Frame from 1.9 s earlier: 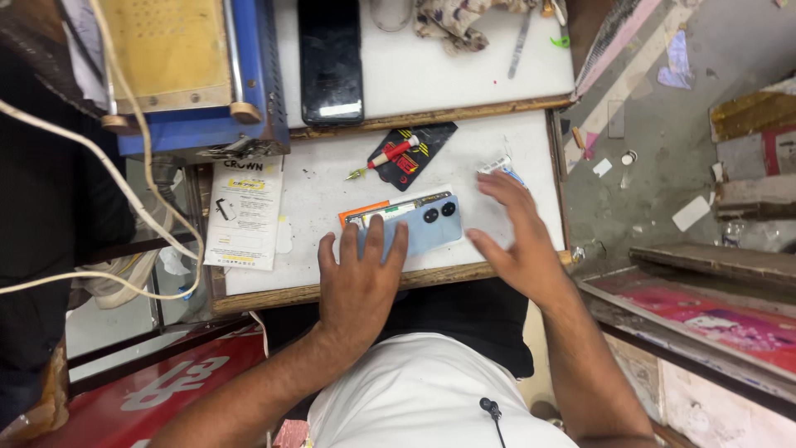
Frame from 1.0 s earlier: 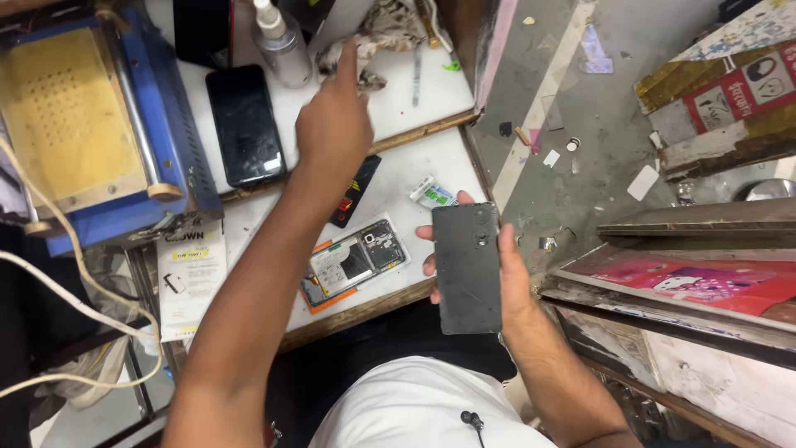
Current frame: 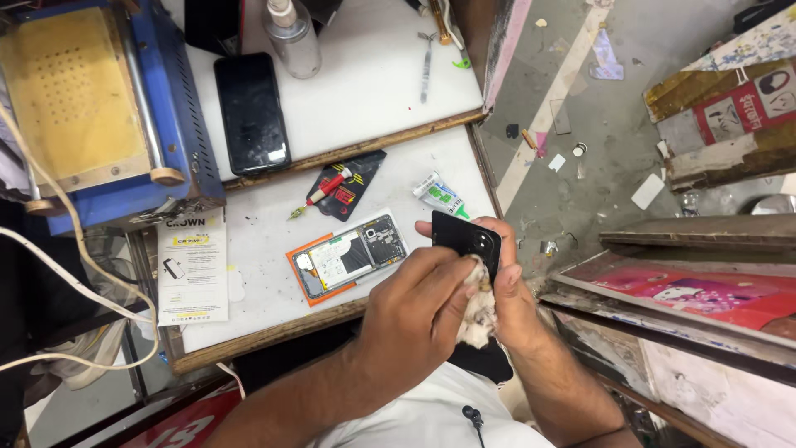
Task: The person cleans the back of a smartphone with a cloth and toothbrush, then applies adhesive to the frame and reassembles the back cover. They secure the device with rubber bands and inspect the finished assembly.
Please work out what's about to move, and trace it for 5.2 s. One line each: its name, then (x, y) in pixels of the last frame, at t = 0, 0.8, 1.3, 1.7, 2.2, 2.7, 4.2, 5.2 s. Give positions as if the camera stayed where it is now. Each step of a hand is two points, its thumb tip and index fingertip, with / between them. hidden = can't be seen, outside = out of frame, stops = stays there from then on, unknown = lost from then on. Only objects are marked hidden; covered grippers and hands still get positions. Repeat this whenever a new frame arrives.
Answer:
light blue phone back cover with black inside: (465, 249) (512, 255) (514, 246) (484, 237) (467, 241) (460, 240) stops
stained patterned cloth: (476, 309) (495, 290) (494, 283) (467, 285) (468, 288) (456, 280) stops
red and white handled tool: (323, 190) (323, 190) (323, 190) (333, 181) (442, 303) (436, 308) (417, 309) (425, 306)
metal tweezers: (425, 68) (426, 50) (382, 57) (369, 71) stops
left hand: (467, 287)/(468, 264) (424, 73)/(407, 62) (363, 75)/(352, 59) (342, 198)/(330, 191) (454, 300)/(451, 284) (447, 302)/(445, 288) (433, 302)/(426, 290) (442, 300)/(432, 285)
right hand: (518, 269)/(464, 224) (522, 263)/(514, 214) (523, 254)/(516, 205) (495, 260)/(487, 204) (482, 271)/(469, 212) (477, 269)/(463, 210) (481, 261)/(460, 220) (481, 262)/(460, 222)

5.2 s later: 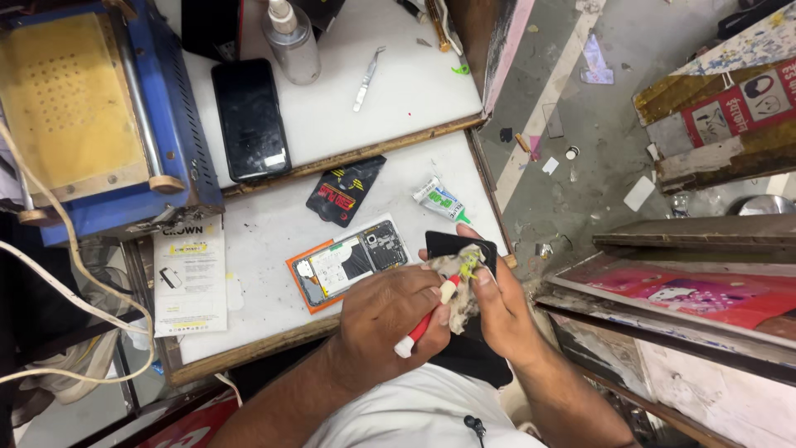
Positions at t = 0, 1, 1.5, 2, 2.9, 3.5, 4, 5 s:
light blue phone back cover with black inside: (460, 253) (462, 252) (489, 258) (485, 277) (450, 293) (479, 290) (488, 281) (487, 270)
stained patterned cloth: (455, 284) (446, 276) (462, 267) (453, 47) (428, 17) outside (467, 210) (474, 330)
red and white handled tool: (429, 315) (426, 311) (420, 268) (427, 36) (347, 89) stops
left hand: (445, 308)/(435, 293) (442, 305)/(433, 290) (435, 286)/(430, 260) (427, 104)/(429, 85) (376, 313)/(412, 330) (435, 31)/(419, 4) (335, 258)/(311, 227) (353, 113)/(332, 102)
right hand: (483, 268)/(461, 229) (483, 270)/(463, 230) (504, 247)/(492, 207) (543, 248)/(498, 206) (515, 264)/(464, 209) (529, 250)/(476, 216) (549, 239)/(487, 199) (494, 282)/(483, 232)

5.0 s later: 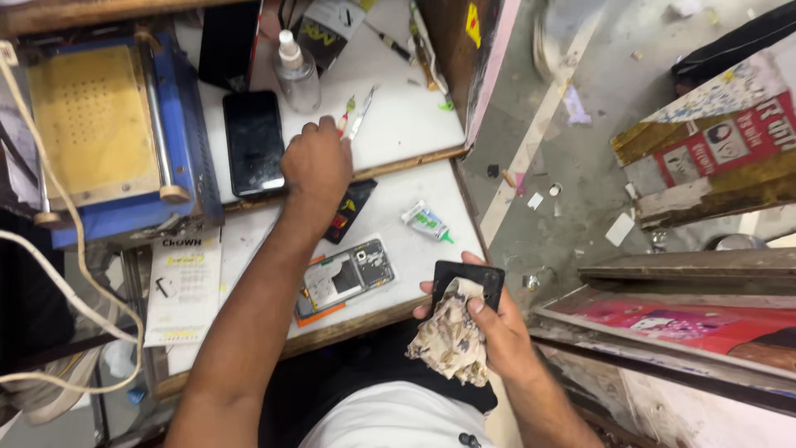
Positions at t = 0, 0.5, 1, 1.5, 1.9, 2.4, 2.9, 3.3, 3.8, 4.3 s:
light blue phone back cover with black inside: (468, 289) (466, 281) (464, 279) (463, 281) (458, 282) (467, 279) (487, 290) (474, 312) (482, 371) (472, 337)
stained patterned cloth: (450, 336) (451, 313) (451, 307) (449, 308) (443, 304) (442, 297) (451, 313) (433, 331) (350, 237) (474, 345)
red and white handled tool: (345, 118) (374, 320) (427, 327) (419, 334) (425, 325) (418, 320) (408, 303) (317, 295) (256, 252) (434, 324)
left hand: (348, 144)/(329, 133) (377, 324)/(356, 305) (434, 335)/(418, 320) (425, 342)/(408, 329) (432, 333)/(416, 324) (420, 327)/(409, 314) (398, 325)/(393, 313) (359, 309)/(348, 299) (313, 284)/(290, 286) (433, 378)/(430, 369)
right hand: (474, 299)/(465, 253) (473, 289)/(462, 248) (465, 300)/(461, 249) (471, 296)/(461, 251) (467, 299)/(455, 253) (471, 299)/(464, 253) (482, 302)/(479, 256) (499, 320)/(472, 256) (559, 383)/(483, 313) (454, 355)/(458, 302)

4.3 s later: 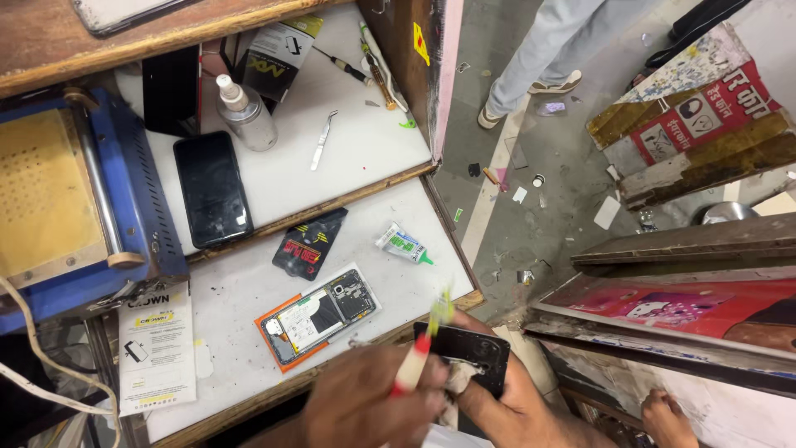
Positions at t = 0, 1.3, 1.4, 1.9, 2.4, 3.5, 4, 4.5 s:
light blue phone back cover with black inside: (470, 355) (473, 349) (472, 349) (471, 346) (473, 346) (479, 427) (452, 379) (286, 319)
stained patterned cloth: (458, 377) (430, 356) (428, 357) (426, 352) (427, 354) (349, 138) stops
red and white handled tool: (415, 358) (447, 409) (445, 409) (438, 404) (437, 400) (315, 144) stops
left hand: (422, 415)/(416, 407) (440, 423)/(442, 427) (445, 423)/(444, 427) (422, 427)/(425, 419) outside/(424, 410) (360, 213)/(343, 192) (393, 397)/(445, 359) (309, 378)/(280, 333)
right hand: (453, 377)/(452, 319) (472, 369)/(464, 312) (470, 368)/(462, 312) (470, 366)/(458, 308) (470, 367)/(461, 308) (553, 421)/(483, 350) (467, 417)/(461, 293) (587, 289)/(580, 268)

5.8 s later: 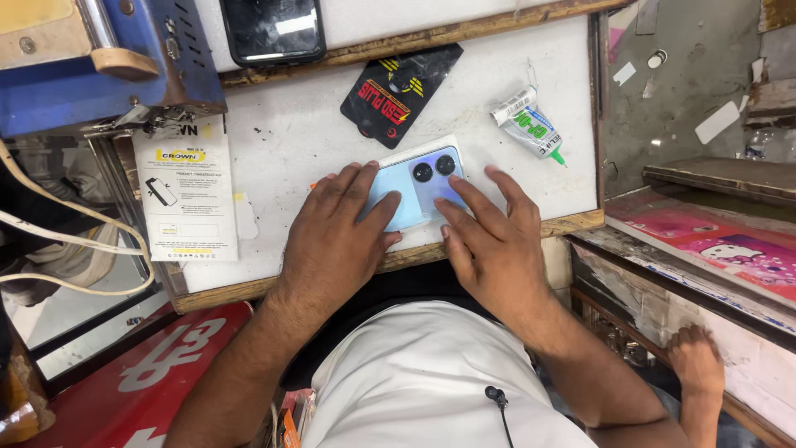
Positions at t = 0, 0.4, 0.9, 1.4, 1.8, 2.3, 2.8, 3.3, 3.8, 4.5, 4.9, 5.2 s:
light blue phone back cover with black inside: (408, 190) (396, 197) (396, 208) (395, 196) (408, 190) (405, 221) hidden hidden hidden hidden hidden hidden
opened smartphone body: hidden hidden hidden hidden hidden (405, 228) (479, 215) (465, 233) (481, 227) (477, 241) (472, 247) (472, 249)
purple-screen phone with rubber band: hidden hidden outside outside outside outside outside outside outside (302, 212) (304, 212) (236, 209)
black Crown screen panel: hidden hidden hidden hidden hidden hidden (481, 211) (464, 233) (481, 227) (478, 241) (473, 247) (473, 249)
left hand: (398, 239)/(393, 194) (368, 230)/(366, 194) (361, 238)/(348, 199) (369, 224)/(354, 183) (381, 217)/(371, 169) (375, 237)/(367, 212) (456, 310)/(438, 278) (424, 261)/(430, 233) (458, 277)/(452, 245) (328, 258)/(292, 177) (323, 243)/(288, 168) (260, 243)/(199, 163)
right hand: (448, 232)/(441, 204) (439, 225)/(439, 203) (413, 234)/(427, 212) (481, 269)/(476, 263) (534, 256)/(537, 242) (489, 275)/(496, 245) (470, 225)/(454, 209) (515, 251)/(436, 203) (508, 239)/(448, 202) (527, 230)/(445, 209) (517, 234)/(439, 218) (520, 238)/(438, 222)

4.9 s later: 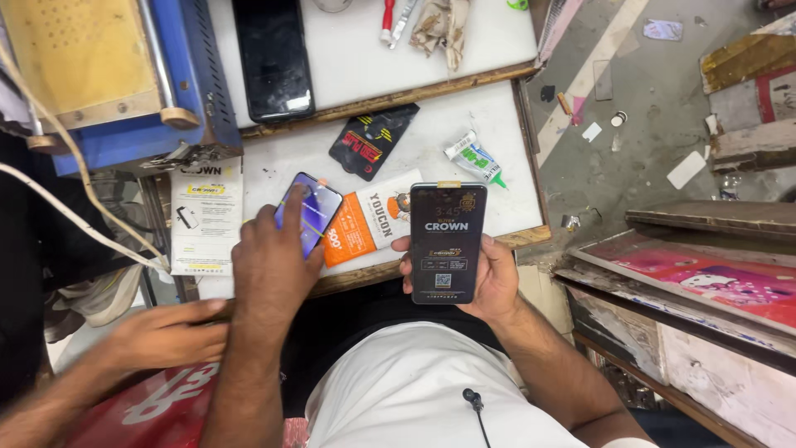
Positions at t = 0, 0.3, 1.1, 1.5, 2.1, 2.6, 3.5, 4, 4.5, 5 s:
opened smartphone body: (446, 245) (446, 245) (435, 236) (424, 243) (411, 242) (405, 241) (415, 238) (377, 224) (367, 238) (346, 222)
purple-screen phone with rubber band: (306, 217) (252, 216) (214, 216) stops
black Crown screen panel: (446, 244) (446, 244) (435, 234) (424, 242) (409, 242) (394, 250) (393, 264) (372, 222) (363, 216) (391, 214)
left hand: (323, 254)/(294, 188) (269, 253)/(225, 184) (406, 254)/(386, 199) (392, 231)/(375, 181) (385, 225)/(374, 181) (400, 247)/(370, 178) (368, 243)/(365, 210) (316, 215)/(321, 203) (319, 217)/(320, 209) (319, 209)/(339, 198)
right hand: (482, 230)/(417, 222) (483, 232)/(416, 224) (481, 215)/(407, 213) (468, 223)/(398, 235) (450, 237)/(394, 233) (423, 258)/(405, 216) (450, 236)/(393, 230) (430, 195)/(402, 199) (434, 248)/(411, 183) (412, 248)/(409, 179)

